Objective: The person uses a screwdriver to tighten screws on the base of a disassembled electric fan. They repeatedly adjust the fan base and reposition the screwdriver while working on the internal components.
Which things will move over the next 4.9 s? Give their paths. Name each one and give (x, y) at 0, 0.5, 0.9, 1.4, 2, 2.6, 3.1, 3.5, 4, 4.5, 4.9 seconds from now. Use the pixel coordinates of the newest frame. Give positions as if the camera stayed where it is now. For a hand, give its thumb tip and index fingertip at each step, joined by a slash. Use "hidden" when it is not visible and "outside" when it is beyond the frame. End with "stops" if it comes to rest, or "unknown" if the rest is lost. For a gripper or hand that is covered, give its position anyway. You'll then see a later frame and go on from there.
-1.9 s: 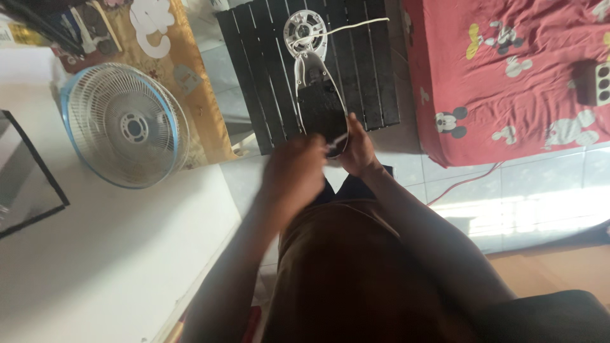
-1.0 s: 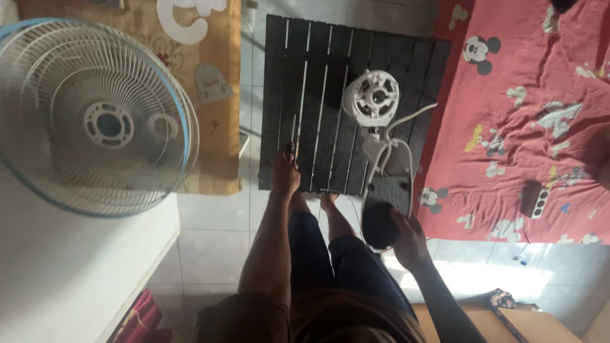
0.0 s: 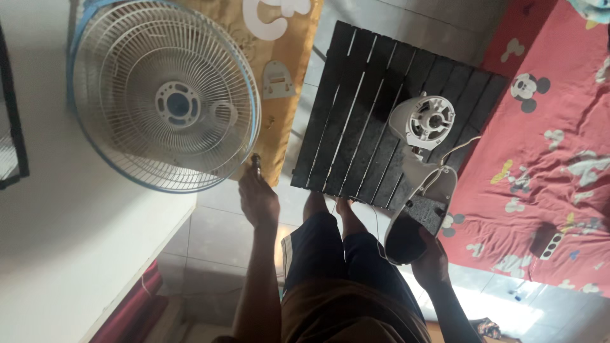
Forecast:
white fan body with motor and dark base: (423, 177) (424, 180) (429, 178) (435, 185) (433, 185) (434, 178) (443, 187) (440, 188) (446, 192) (442, 190) (441, 190)
white plastic mounting plate: (277, 81) (277, 81) (277, 81) (293, 79) (407, 160) (468, 195) (466, 195) (456, 192) stops
left hand: (262, 176)/(252, 165) (265, 166)/(242, 153) (296, 143)/(283, 128) (308, 87)/(294, 77) (415, 183)/(398, 151) (463, 214)/(445, 175) (455, 196)/(447, 164) (436, 186)/(426, 185) (436, 190)/(421, 187) (435, 189)/(418, 181) (443, 187)/(429, 174)
right hand: (412, 244)/(419, 229) (412, 243)/(421, 224) (416, 237)/(410, 227) (436, 232)/(424, 224) (427, 232)/(419, 218) (420, 245)/(413, 222) (430, 236)/(427, 214) (429, 238)/(429, 213) (444, 219)/(440, 210) (448, 208)/(442, 204) (443, 207)/(433, 202)

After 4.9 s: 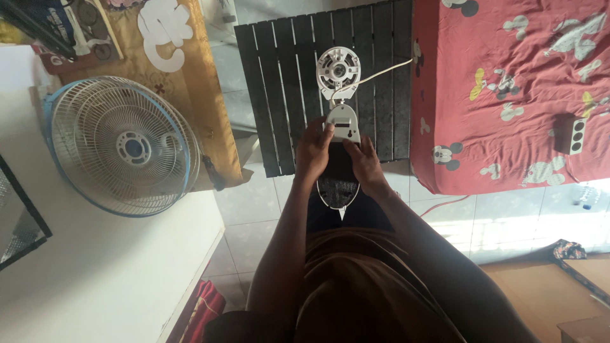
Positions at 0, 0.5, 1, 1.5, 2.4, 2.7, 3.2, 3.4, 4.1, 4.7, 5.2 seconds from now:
white plastic mounting plate: (343, 124) (344, 122) (345, 122) (347, 123) (336, 125) (331, 128) (336, 129) (339, 129) (345, 128) stops
left hand: (331, 124)/(325, 119) (338, 114)/(331, 107) (338, 110)/(333, 103) (340, 110)/(336, 103) (209, 148)/(204, 141) (201, 139)/(205, 138) (280, 133)/(278, 129) (324, 118)/(322, 112) (339, 111)/(340, 106) stops

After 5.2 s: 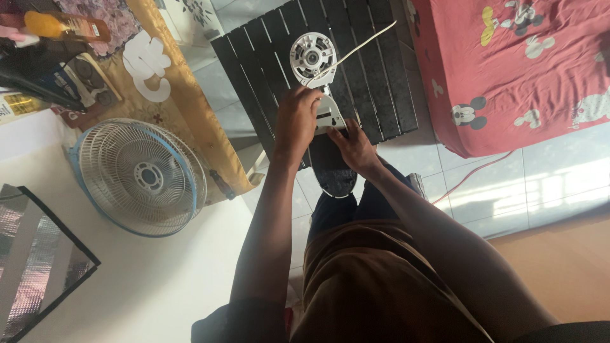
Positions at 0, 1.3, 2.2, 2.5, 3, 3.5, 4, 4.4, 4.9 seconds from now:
left hand: (318, 103)/(320, 95) (319, 101)/(315, 97) (318, 103)/(317, 93) (316, 105)/(321, 95) (315, 109)/(318, 100) (217, 156)/(208, 150) (214, 152)/(214, 150) (247, 163)/(242, 158) (305, 130)/(307, 128)

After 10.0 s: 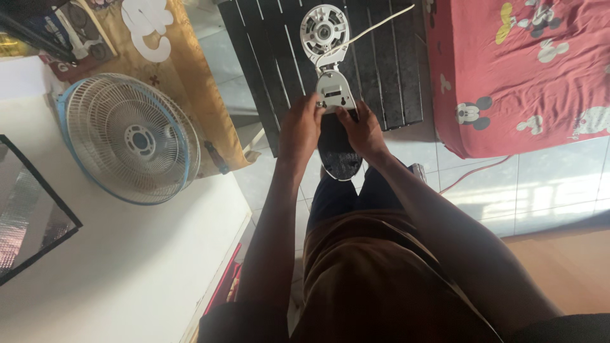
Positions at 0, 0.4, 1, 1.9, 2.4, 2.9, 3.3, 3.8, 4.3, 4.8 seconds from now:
white fan body with motor and dark base: (335, 92) (335, 93) (329, 97) (333, 104) (356, 104) (352, 96) stops
white plastic mounting plate: (335, 92) (336, 93) (334, 96) (344, 104) (362, 99) (355, 90) (352, 85) stops
left hand: (320, 107)/(318, 101) (320, 110)/(320, 99) (223, 118)/(222, 114) (211, 125)/(211, 127) (291, 106)/(291, 103) (363, 98)/(366, 93) (364, 98)/(367, 92) (363, 100)/(364, 95) (364, 99)/(371, 89) (365, 102)/(372, 92)
right hand: (339, 108)/(344, 108) (340, 108)/(344, 105) (338, 110)/(344, 112) (346, 121)/(351, 121) (380, 126)/(372, 114) (362, 116)/(363, 114) (363, 112)/(365, 104) stops

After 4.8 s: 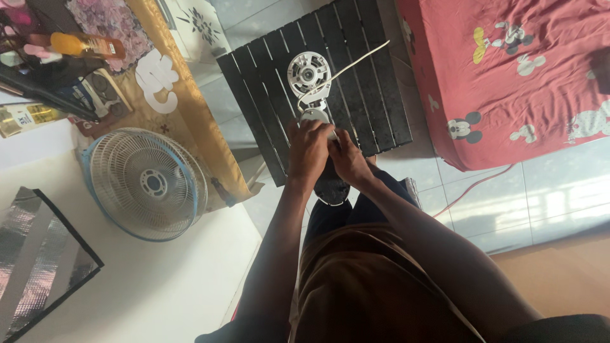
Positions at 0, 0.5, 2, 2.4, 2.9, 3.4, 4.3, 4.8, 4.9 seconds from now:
white fan body with motor and dark base: (320, 127) (320, 127) (324, 137) (326, 137) (324, 134) (320, 131) stops
dark-handled screwdriver: hidden hidden (215, 204) (253, 201) (281, 179) (289, 176) (297, 154) (296, 162) (294, 154)
white plastic mounting plate: (317, 119) (317, 119) (332, 132) (332, 131) (325, 131) (320, 127) stops
left hand: (327, 134)/(331, 126) (328, 136)/(328, 121) (235, 199)/(211, 189) (259, 198)/(250, 186) (285, 187)/(279, 170) (292, 187)/(286, 170) (293, 161)/(296, 165) (298, 157)/(280, 140) (291, 156)/(289, 162)
right hand: (331, 142)/(332, 131) (332, 145)/(331, 135) (337, 147)/(335, 142) (335, 147)/(335, 144) (323, 144)/(335, 141) (319, 142)/(333, 138) stops

